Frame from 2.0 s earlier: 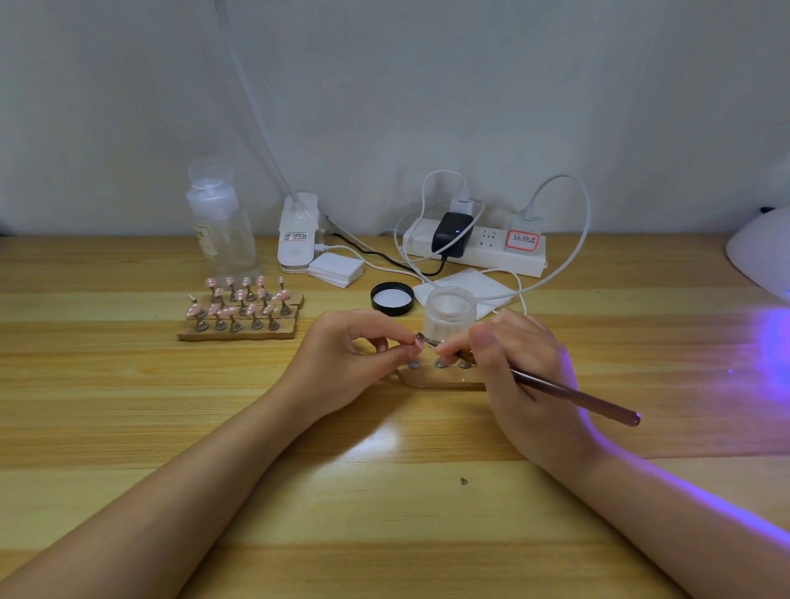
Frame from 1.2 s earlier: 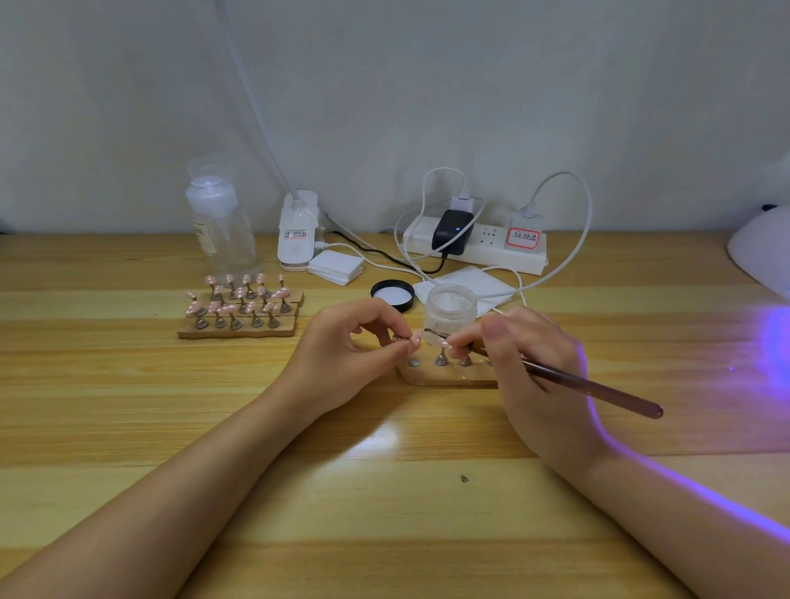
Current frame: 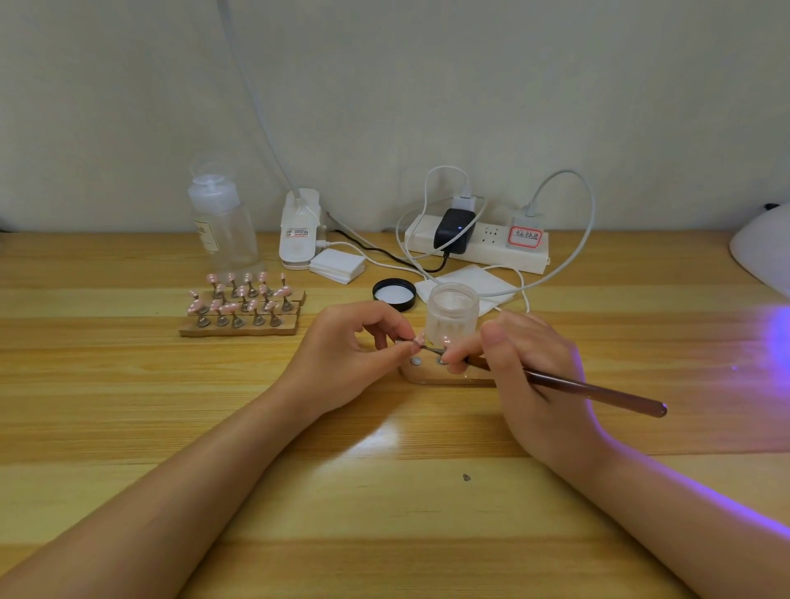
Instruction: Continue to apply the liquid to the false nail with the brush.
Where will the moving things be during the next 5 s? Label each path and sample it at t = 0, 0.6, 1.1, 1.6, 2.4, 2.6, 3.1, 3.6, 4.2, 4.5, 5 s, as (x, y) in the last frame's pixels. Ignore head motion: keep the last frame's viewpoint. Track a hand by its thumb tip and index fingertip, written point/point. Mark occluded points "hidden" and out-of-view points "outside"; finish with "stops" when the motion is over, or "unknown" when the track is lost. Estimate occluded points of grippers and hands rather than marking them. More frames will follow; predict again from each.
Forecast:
brown-handled nail brush: (543, 379) (540, 380) (538, 380) (534, 375) (545, 376) (559, 364) (545, 352) (503, 358) (500, 356) (500, 362) (511, 364)
pink false nail on metal stand: (442, 356) (442, 356) (442, 356) (442, 356) (442, 356) (442, 356) (442, 356) (442, 356) (445, 350) (447, 350) (448, 339)
left hand: (419, 349)/(419, 341) (420, 350)/(420, 343) (421, 351)/(422, 342) (422, 348)/(421, 343) (422, 346)/(424, 341) (422, 344)/(422, 338) (423, 345)/(428, 329) (428, 359)/(431, 351) (437, 371)/(430, 350) (438, 372)/(440, 312) (449, 353)/(450, 344)
right hand: (489, 313)/(445, 353) (488, 315)/(445, 356) (480, 315)/(441, 355) (480, 319)/(440, 348) (495, 312)/(445, 355) (508, 303)/(462, 334) (486, 297)/(460, 301) (448, 348)/(449, 329) (449, 350)/(447, 330) (445, 351)/(448, 334) (437, 347)/(451, 319)

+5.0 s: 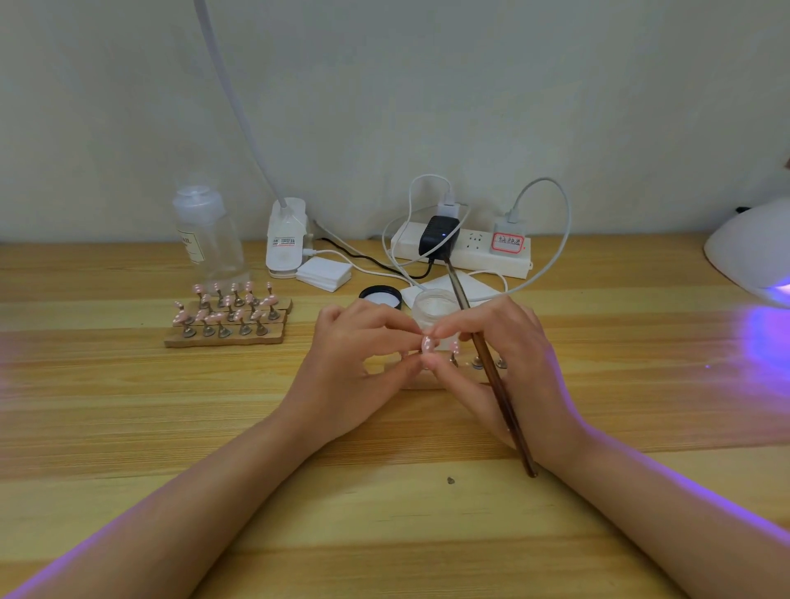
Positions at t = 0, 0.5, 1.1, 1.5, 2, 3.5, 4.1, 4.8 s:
brown-handled nail brush: (490, 368) (576, 286) (467, 255) (506, 246) (534, 250) (522, 372) (512, 375) (517, 381)
pink false nail on metal stand: (427, 345) (406, 330) stops
left hand: (432, 359)/(434, 350) (415, 339)/(417, 327) (413, 333)/(418, 319) (412, 334)/(415, 323) (418, 330)/(415, 322) (409, 330)/(417, 309) stops
right hand: (419, 353)/(431, 325) (509, 247)/(483, 261) (415, 277)/(444, 290) (460, 242)/(479, 264) (486, 243)/(503, 257) (471, 313)/(445, 336) (469, 316)/(439, 339) (471, 322)/(442, 348)

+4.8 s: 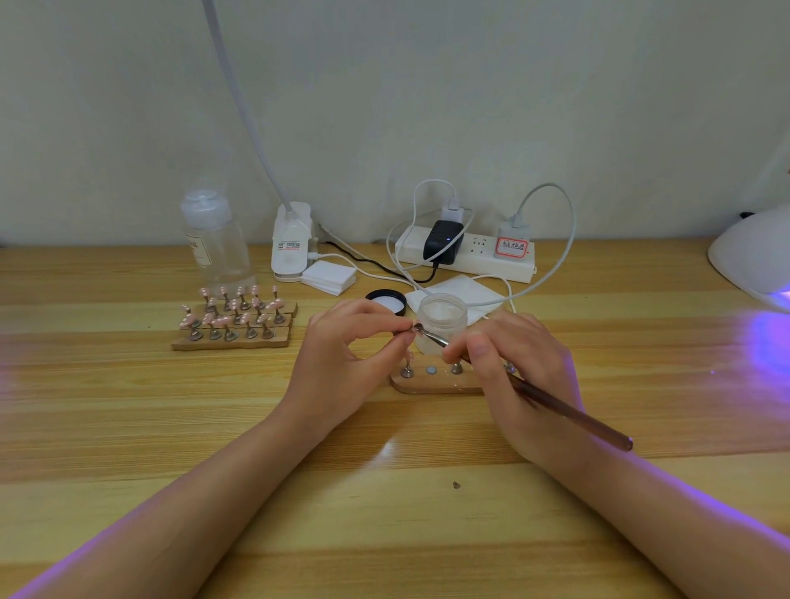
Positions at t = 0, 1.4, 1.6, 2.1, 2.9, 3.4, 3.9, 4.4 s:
right hand: (477, 328)/(448, 352) (473, 323)/(442, 345) (481, 322)/(450, 358) (500, 316)/(457, 346) (485, 320)/(446, 348) (494, 322)/(453, 358) (486, 325)/(446, 359) (476, 322)/(442, 361)

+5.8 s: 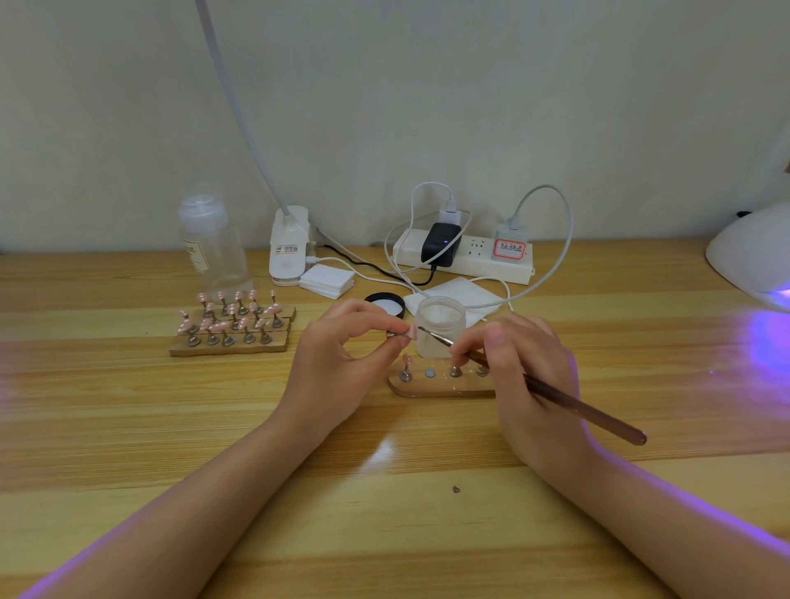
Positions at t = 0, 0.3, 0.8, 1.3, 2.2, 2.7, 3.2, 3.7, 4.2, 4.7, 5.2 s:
brown-handled nail brush: (532, 384) (520, 386) (516, 378) (516, 375) (522, 386) (513, 383) (516, 378) (537, 382) (512, 375) (528, 380) (535, 381)
right hand: (495, 322)/(452, 358) (478, 329)/(442, 363) (478, 321)/(439, 354) (479, 318)/(440, 346) (479, 329)/(439, 367) (467, 326)/(435, 354) (474, 320)/(439, 344) (495, 320)/(455, 355) (471, 319)/(436, 342) (489, 317)/(449, 346) (496, 318)/(452, 354)

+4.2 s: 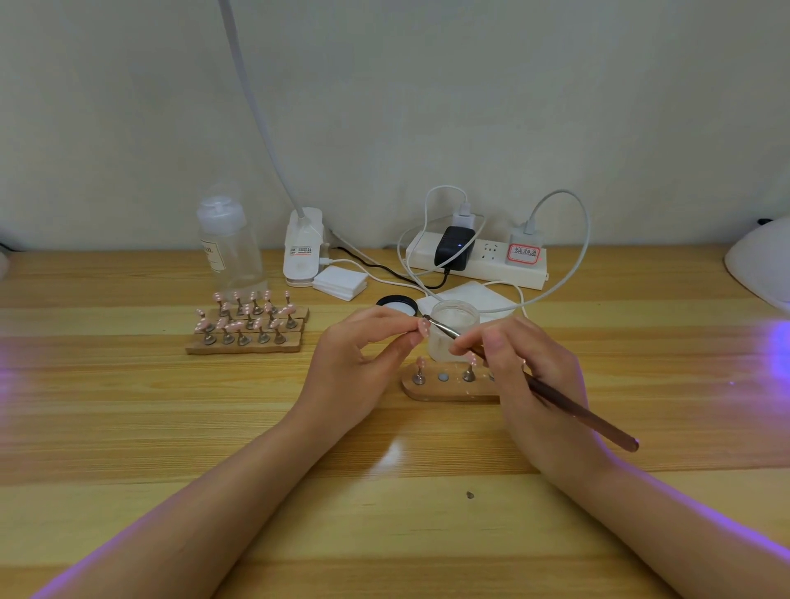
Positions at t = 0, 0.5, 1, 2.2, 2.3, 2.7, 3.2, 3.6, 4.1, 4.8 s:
brown-handled nail brush: (530, 382) (546, 386) (553, 388) (536, 380) (526, 377) (560, 382) (559, 360) (558, 359) (528, 366) (518, 375)
pink false nail on metal stand: (421, 326) (421, 325) (422, 324) (425, 327) (424, 327) (423, 324) (425, 334) (444, 361) (449, 366) (448, 367)
left hand: (418, 335)/(433, 312) (418, 334)/(431, 304) (413, 332)/(431, 308) (416, 333)/(434, 313) (416, 333)/(434, 310) (414, 332)/(429, 312) (428, 338)/(437, 326) (446, 365)/(455, 359) (454, 373)/(455, 335) (451, 376)/(449, 339)
right hand: (488, 324)/(452, 346) (507, 322)/(466, 350) (514, 323)/(468, 359) (496, 320)/(459, 348) (486, 320)/(451, 344) (519, 318)/(475, 358) (524, 308)/(487, 324) (491, 328)/(488, 329) (461, 358)/(471, 341) (462, 370)/(469, 349)

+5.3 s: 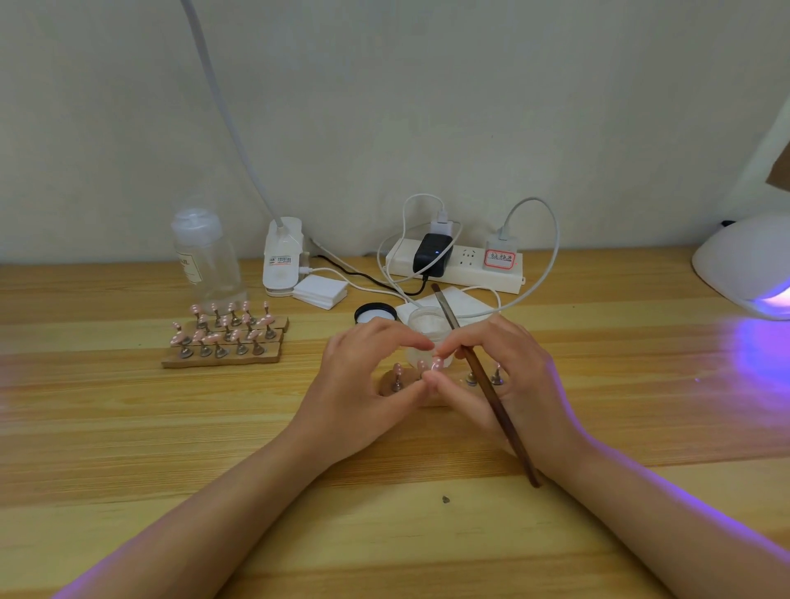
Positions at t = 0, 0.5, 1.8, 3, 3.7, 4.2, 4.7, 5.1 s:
brown-handled nail brush: (486, 385) (496, 371) (507, 270) (527, 356) (507, 387) (507, 391) stops
pink false nail on metal stand: (436, 364) (418, 350) (406, 341) stops
left hand: (448, 378)/(446, 342) (428, 357)/(432, 344) (411, 349)/(419, 336) (403, 347)/(416, 328) (403, 348)/(412, 331) (403, 347)/(412, 330) (402, 347)/(413, 330) (401, 347)/(410, 324)
right hand: (424, 370)/(433, 348) (439, 346)/(439, 315) (467, 241)/(473, 275) (482, 305)/(461, 324) (460, 329)/(434, 355) (459, 329)/(432, 359) (462, 327)/(435, 353) (463, 332)/(432, 364)

